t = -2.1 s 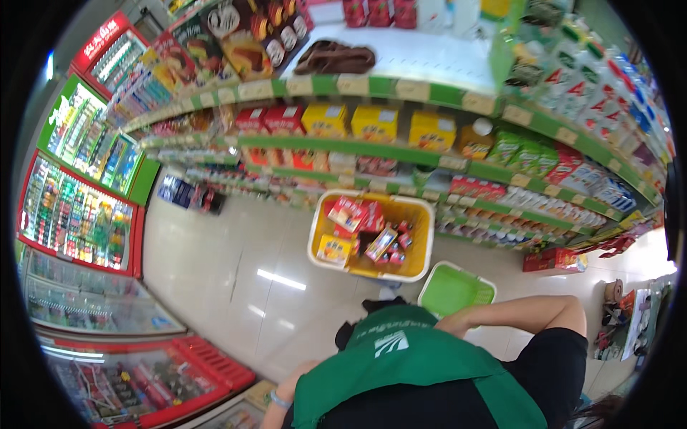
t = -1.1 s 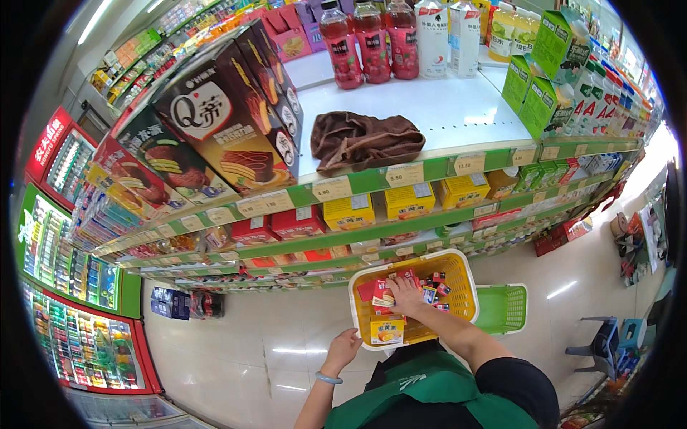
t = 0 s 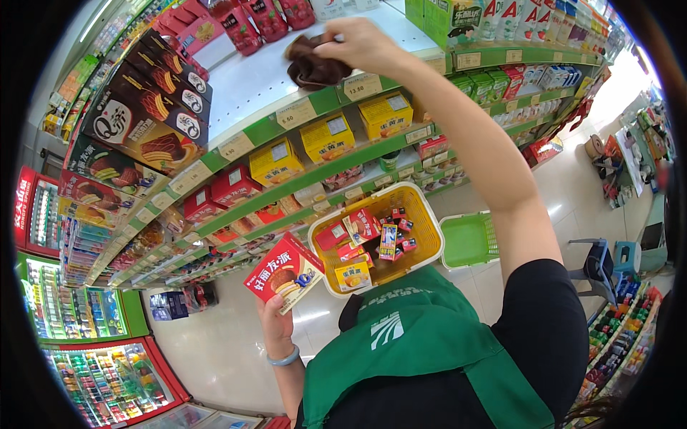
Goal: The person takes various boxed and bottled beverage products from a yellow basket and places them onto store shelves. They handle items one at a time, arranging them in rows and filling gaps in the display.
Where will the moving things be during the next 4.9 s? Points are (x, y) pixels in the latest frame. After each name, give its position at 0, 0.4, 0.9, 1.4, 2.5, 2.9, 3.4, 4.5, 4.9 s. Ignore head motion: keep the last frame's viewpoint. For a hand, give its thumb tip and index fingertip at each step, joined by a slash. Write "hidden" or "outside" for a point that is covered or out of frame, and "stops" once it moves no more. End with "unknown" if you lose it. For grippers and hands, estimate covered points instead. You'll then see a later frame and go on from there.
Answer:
brown cloth: (317, 62) (452, 206) (433, 231) stops
red Choco Pie box: (284, 275) (302, 273) (343, 261) (320, 220) (226, 103) (225, 111) stops
red Choco Pie box: (361, 225) (361, 225) (361, 225) (361, 225) (361, 225) (361, 225) (370, 232) (227, 41) (227, 58)
left hand: (276, 297)/(270, 272) (295, 292)/(291, 270) (335, 279)/(325, 253) (318, 251)/(288, 207) (237, 181)/(213, 153) (338, 255)/(332, 241) (369, 243)/(369, 241) (254, 116)/(221, 95) (260, 121)/(228, 95)
right hand: (317, 57)/(329, 51) (461, 172)/(453, 174) (445, 226)/(447, 231) (368, 224)/(350, 166) (250, 108)/(241, 60) (356, 237)/(350, 221) (376, 242)/(386, 227) (246, 45)/(248, 1) (243, 56)/(243, 26)

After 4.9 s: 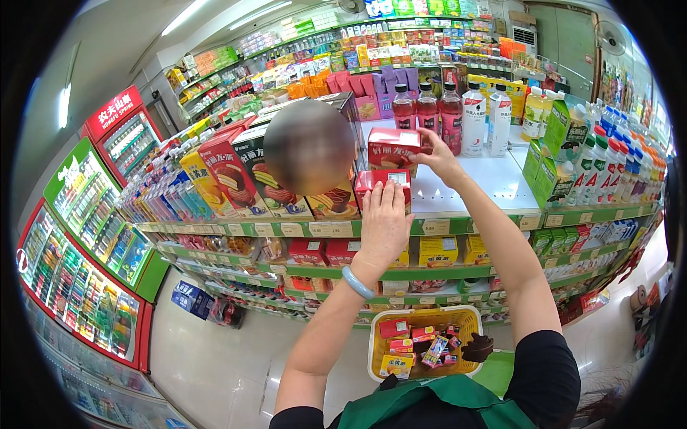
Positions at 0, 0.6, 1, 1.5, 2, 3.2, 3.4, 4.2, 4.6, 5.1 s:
red Choco Pie box: (394, 149) (386, 161) (390, 157) hidden hidden hidden hidden hidden hidden hidden
red Choco Pie box: (394, 329) (394, 329) (394, 329) (394, 329) (395, 328) (384, 160) (385, 158) (376, 160) (370, 159) (370, 159)
left hand: (411, 216)/(398, 185) (412, 217)/(402, 184) (416, 219)/(407, 183) (386, 328)/(385, 327) (383, 332)/(383, 330) (400, 232)/(382, 201) (400, 231)/(383, 198) (406, 233)/(409, 198) (405, 278)/(403, 248) (392, 366)/(381, 351)
right hand: (411, 157)/(415, 130) (405, 161)/(406, 153) (413, 155)/(422, 140) (413, 330)/(415, 321) (409, 337)/(411, 323) (397, 170)/(413, 139) (396, 166)/(408, 137) (399, 155)/(391, 157) (450, 200)/(451, 191) (407, 368)/(411, 357)

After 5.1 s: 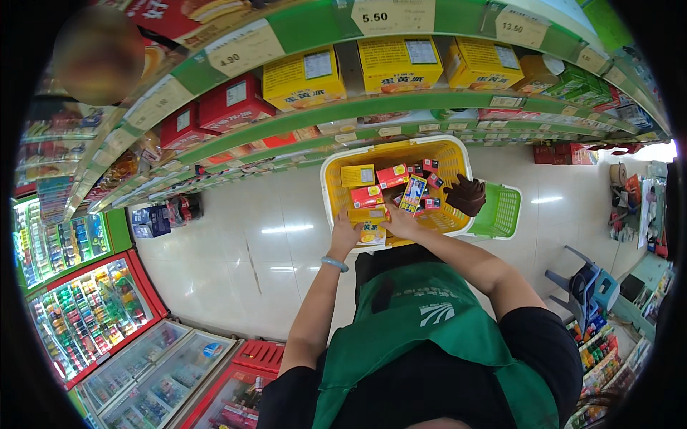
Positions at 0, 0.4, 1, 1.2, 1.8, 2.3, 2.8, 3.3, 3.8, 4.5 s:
yellow custard pie box: (368, 224) (368, 219) hidden outside outside outside outside stops
yellow custard pie box: (359, 175) (359, 175) (359, 175) (359, 175) (359, 175) (359, 175) (359, 176) (354, 180) (361, 168) (387, 109)
left hand: (362, 224)/(345, 206) (363, 220)/(349, 204) (440, 110)/outside (432, 88)/outside (411, 84)/(363, 1) (411, 76)/outside (357, 189)/(345, 175) (351, 185)/(343, 182) (351, 196)/(340, 177) (342, 178)/(278, 101)

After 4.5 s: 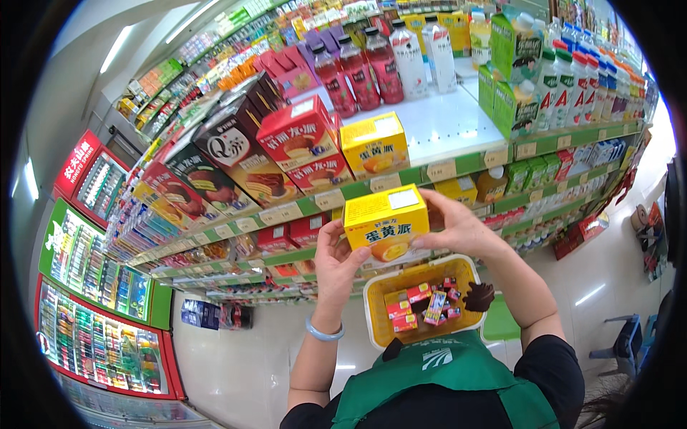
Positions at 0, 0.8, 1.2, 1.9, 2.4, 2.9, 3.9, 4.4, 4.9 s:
yellow custard pie box: (386, 223) (361, 109) (359, 116) stops
large coconut drink carton: (404, 323) (404, 323) (404, 323) (405, 324) (401, 329) (403, 314) (424, 90) (406, 94) (399, 87)
left hand: (368, 245)/(346, 219) (389, 194)/(365, 154) (395, 205)/(375, 167) (397, 334)/(394, 318) (397, 342)/(396, 325) (400, 332)/(394, 307) (461, 167)/(439, 135) (462, 163)/(425, 135) (466, 168)/(418, 129)
right hand: (414, 240)/(410, 191) (383, 118)/(381, 84) (397, 123)/(399, 79) (414, 334)/(410, 318) (413, 337)/(407, 325) (414, 329)/(413, 302) (427, 94)/(438, 67) (414, 119)/(426, 82) (407, 113)/(415, 83)

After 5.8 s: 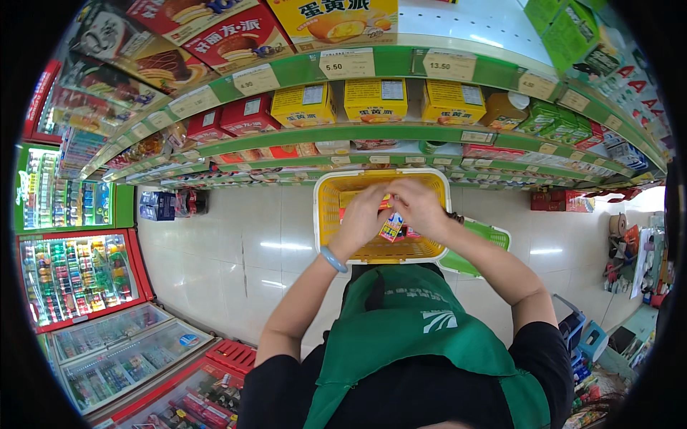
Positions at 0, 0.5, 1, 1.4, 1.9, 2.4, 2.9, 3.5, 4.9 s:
large coconut drink carton: (374, 203) (372, 204) (371, 205) (434, 207) outside outside outside outside hidden
large coconut drink carton: (353, 215) (353, 215) (353, 215) (353, 215) (353, 215) (353, 215) (353, 215) (353, 215) (368, 226)
left hand: (390, 212)/(387, 190) (369, 239)/(364, 221) (376, 223)/(361, 192) (412, 205)/(398, 152) (472, 11)/outside (456, 66)/(430, 15) (451, 67)/(423, 15) (455, 58)/(436, 4) (359, 236)/(360, 210)
right hand: (395, 202)/(390, 191) (381, 209)/(378, 194) (387, 218)/(378, 186) (445, 238)/(475, 147) (478, 5)/outside outside outside outside (376, 240)/(378, 203)

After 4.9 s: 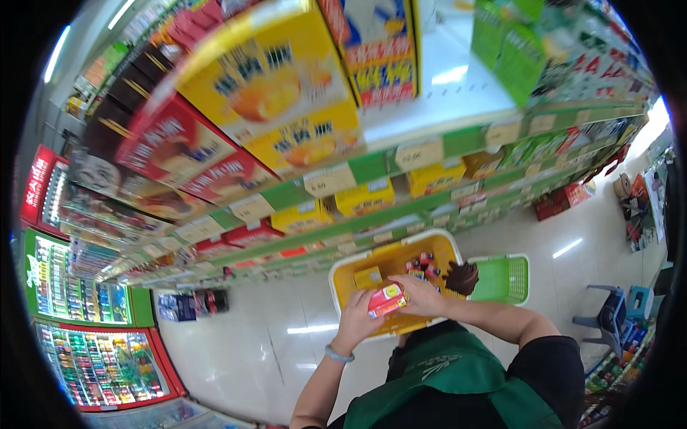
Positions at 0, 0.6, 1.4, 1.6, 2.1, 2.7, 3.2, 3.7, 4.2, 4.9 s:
large coconut drink carton: (388, 300) (486, 135) (383, 54) (380, 54) (365, 58) (399, 60) (370, 51) stops
small coconut drink carton: (416, 294) (416, 294) (416, 294) (416, 294) (416, 294) (416, 294) (412, 286) (413, 286) (428, 266) (452, 64)
left hand: (381, 312)/(376, 289) (458, 279)/(447, 278) (420, 179)/(407, 127) (425, 166)/(412, 113) (423, 141)/(407, 95) (441, 150)/(434, 98) (414, 309)/(399, 290) (421, 304)/(402, 297) (436, 296)/(412, 272) (458, 248)/(434, 205)
right hand: (398, 312)/(391, 278) (462, 200)/(480, 122) (411, 71)/(405, 41) (412, 70)/(409, 48) (411, 22)/(369, 48) (450, 29)/(428, 38) (416, 298)/(419, 290) (416, 301)/(423, 293) (431, 277)/(434, 252) (452, 65)/(446, 27)

